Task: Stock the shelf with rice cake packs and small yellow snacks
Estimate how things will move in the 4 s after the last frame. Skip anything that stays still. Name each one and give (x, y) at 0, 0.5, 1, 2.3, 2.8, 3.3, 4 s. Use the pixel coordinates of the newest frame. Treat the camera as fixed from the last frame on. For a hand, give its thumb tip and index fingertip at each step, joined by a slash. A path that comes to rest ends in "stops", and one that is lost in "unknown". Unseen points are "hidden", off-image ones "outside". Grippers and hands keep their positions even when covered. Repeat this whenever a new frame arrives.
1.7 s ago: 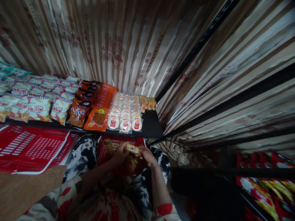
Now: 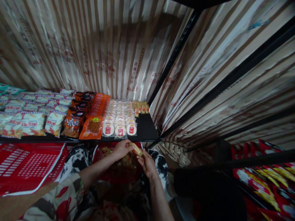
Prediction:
small yellow snack pack: (136, 149) (135, 147) (137, 147) (147, 131) (147, 125) (147, 120) (145, 112)
left hand: (133, 146)/(132, 147) (133, 143)/(129, 148) (136, 149)/(133, 153) (144, 133)/(145, 135) (146, 129)/(144, 128) (147, 123)/(146, 123) (145, 117)/(147, 115)
right hand: (141, 147)/(139, 150) (140, 148)/(139, 149) (142, 143)/(141, 144) (148, 133)/(149, 132) (148, 127)/(148, 127) (148, 122)/(148, 122) (147, 114)/(146, 114)

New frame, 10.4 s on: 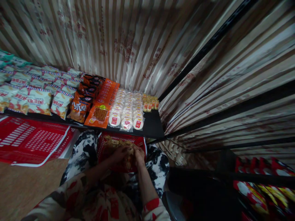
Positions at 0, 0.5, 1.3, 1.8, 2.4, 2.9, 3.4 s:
small yellow snack pack: (130, 149) (131, 152) (133, 146) (136, 146) (141, 145) (149, 136) (157, 131)
right hand: (134, 146)/(136, 149) (136, 146)/(136, 146) (138, 143)/(137, 146) (141, 144)/(141, 141) (144, 140)/(147, 134) (151, 140)/(151, 137) (158, 135)/(159, 133)

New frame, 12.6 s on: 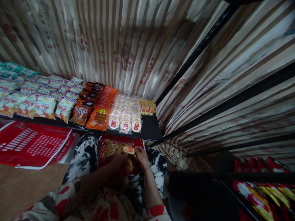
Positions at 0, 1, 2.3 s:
small yellow snack pack: (129, 150) (131, 146) (154, 130)
right hand: (136, 148)/(134, 149) (132, 152)/(131, 149) (153, 136)/(153, 131)

